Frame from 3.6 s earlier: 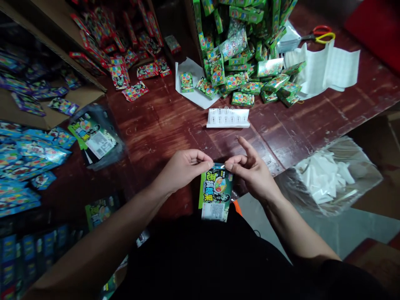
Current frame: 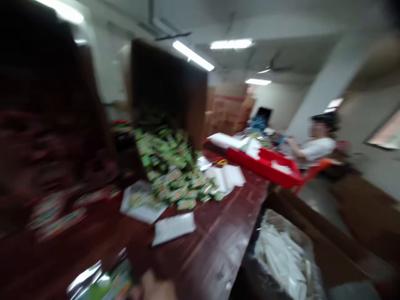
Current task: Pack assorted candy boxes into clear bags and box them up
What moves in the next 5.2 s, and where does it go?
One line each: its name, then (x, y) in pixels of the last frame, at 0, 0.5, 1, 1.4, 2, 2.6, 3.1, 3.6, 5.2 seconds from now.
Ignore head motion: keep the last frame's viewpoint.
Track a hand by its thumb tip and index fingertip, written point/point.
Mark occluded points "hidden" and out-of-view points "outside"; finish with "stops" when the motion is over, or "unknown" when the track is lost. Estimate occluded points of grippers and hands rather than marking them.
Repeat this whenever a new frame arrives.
clear bag with green printed card: (106, 282) outside stops
red candy box: hidden (81, 217) (84, 257) (177, 283) (189, 265) (186, 273) (186, 273) (186, 273) hidden
purple candy box: hidden hidden hidden (115, 290) (161, 287) (172, 284) (177, 280) (172, 283) (162, 294)
green candy box: (186, 204) (186, 204) (186, 204) (186, 204) (186, 204) (186, 204) (190, 204) (215, 262) (207, 263)
right hand: (139, 299)/(143, 285) (65, 250)/(75, 216) (79, 262)/(84, 248) (188, 272)/(201, 256) (191, 293)/(185, 248) (200, 276)/(195, 233) (193, 213)/(189, 200) (214, 248)/(206, 236) outside/(161, 275)

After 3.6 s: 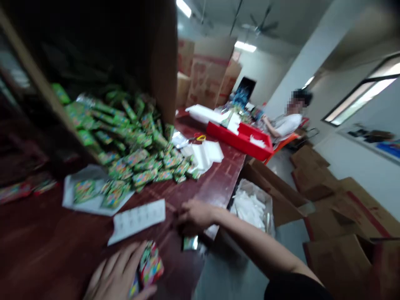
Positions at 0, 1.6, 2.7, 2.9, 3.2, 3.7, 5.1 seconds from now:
red candy box: (153, 265) hidden (178, 246) (176, 248) (179, 254) (189, 251) hidden
purple candy box: (139, 275) (123, 295) (168, 251) (164, 253) (167, 257) (169, 256) hidden
green candy box: (190, 242) (180, 248) stops
blue candy box: hidden hidden (137, 236) (142, 256) (148, 265) (147, 269) (138, 298)
right hand: (189, 228)/(181, 218) outside/(122, 274) (177, 268)/(174, 228) (176, 285)/(167, 236) (174, 289)/(160, 239) (191, 282)/(177, 225) outside/(133, 286)

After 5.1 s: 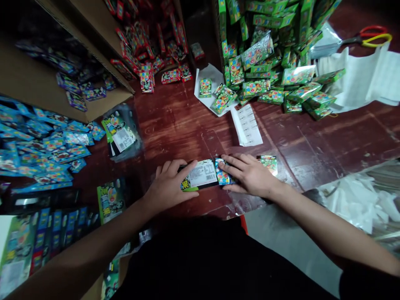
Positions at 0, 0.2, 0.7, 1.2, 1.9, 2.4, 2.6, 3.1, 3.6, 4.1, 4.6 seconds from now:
clear bag with green printed card: (191, 176) (193, 177) (201, 177) (201, 177) (203, 176) (209, 176) (217, 167) (219, 196) (222, 194) (225, 197) (225, 196)
red candy box: hidden hidden (239, 180) (235, 179) (231, 174) hidden hidden hidden hidden hidden hidden
green candy box: (268, 164) (268, 164) (259, 173) (250, 180) (246, 174) (237, 171) (236, 150) hidden hidden hidden hidden
left hand: (195, 192)/(195, 163) (197, 192)/(201, 163) (206, 194)/(208, 164) (205, 193)/(210, 164) (206, 192)/(210, 163) (214, 190)/(211, 160) (224, 183)/(206, 147) (214, 169)/(218, 162) (218, 164)/(219, 160) (227, 165)/(226, 166) (228, 170)/(227, 168)
right hand: (227, 187)/(221, 164) (225, 197)/(217, 164) (234, 195)/(225, 170) (244, 195)/(234, 167) (245, 196)/(242, 159) (240, 195)/(238, 160) (242, 176)/(246, 149) (238, 175)/(241, 159) (244, 175)/(243, 165) (242, 167)/(241, 170) (250, 166)/(247, 166)

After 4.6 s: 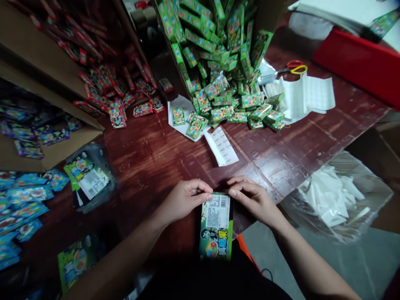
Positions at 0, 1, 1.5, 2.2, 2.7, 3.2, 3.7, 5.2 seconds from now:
clear bag with green printed card: (216, 225) (208, 218) (211, 224) (211, 239) (184, 194) (198, 224) (197, 237) (185, 248)
left hand: (213, 197)/(212, 194) (214, 155)/(221, 158) (200, 195)/(202, 190) (204, 209)/(206, 203) (154, 205)/(142, 183) (182, 222)/(173, 200) (175, 212)/(174, 201) (133, 268)/(136, 246)
right hand: (232, 190)/(230, 189) (233, 143)/(233, 146) (222, 183)/(214, 154) (214, 206)/(203, 178) (220, 205)/(234, 169) (205, 207)/(218, 172) (201, 213)/(218, 177) (159, 235)/(155, 227)

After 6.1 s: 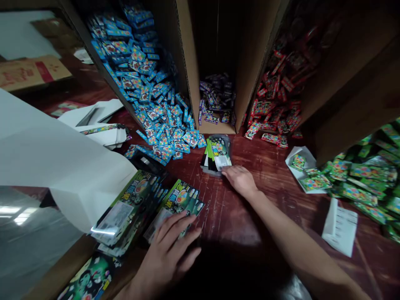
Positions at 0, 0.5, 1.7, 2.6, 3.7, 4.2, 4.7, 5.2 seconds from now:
clear bag with green printed card: (173, 212) (203, 196) stops
clear bag with green printed card: (220, 155) (253, 233) (254, 209) (247, 183) stops
blue candy box: hidden hidden hidden (197, 140) (305, 234) (309, 256) (303, 252) (299, 255)
purple candy box: hidden hidden hidden hidden (321, 260) (325, 271) (320, 261) (315, 267)
left hand: (196, 246)/(202, 232) (267, 227)/(266, 206) (260, 197)/(255, 193) (188, 144)/(203, 139) (313, 262)/(331, 270) (304, 258)/(326, 254) (307, 266)/(325, 241) (309, 274)/(319, 244)
right hand: (224, 174)/(222, 170) (278, 224)/(276, 203) (271, 194)/(265, 198) (208, 121)/(214, 115) (334, 294)/(340, 250) (353, 279)/(369, 279) (342, 291)/(335, 258) (327, 288)/(329, 243)

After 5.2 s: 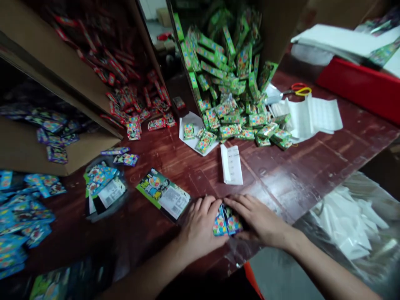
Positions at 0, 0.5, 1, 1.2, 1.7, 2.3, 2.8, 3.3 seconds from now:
clear bag with green printed card: (164, 194) (164, 194) (164, 194) (164, 194) (164, 194) (164, 194) (178, 221) (187, 222)
red candy box: (156, 123) (156, 120) (175, 137) (232, 184) (255, 205) (251, 204) hidden hidden
green candy box: (206, 142) (199, 139) (262, 189) (264, 194) (286, 193) (271, 209) (264, 208) (264, 208)
left hand: (225, 237)/(223, 203) (165, 129)/(168, 125) (183, 138)/(180, 125) (232, 180)/(234, 166) (262, 203)/(263, 192) (190, 220)/(213, 187) (187, 249)/(191, 209) (198, 245)/(195, 209)
right hand: (237, 237)/(224, 199) (199, 148)/(186, 144) (262, 199)/(266, 187) (267, 221)/(270, 180) (286, 206)/(288, 189) (264, 234)/(250, 192) (233, 243)/(217, 214) (226, 240)/(214, 213)

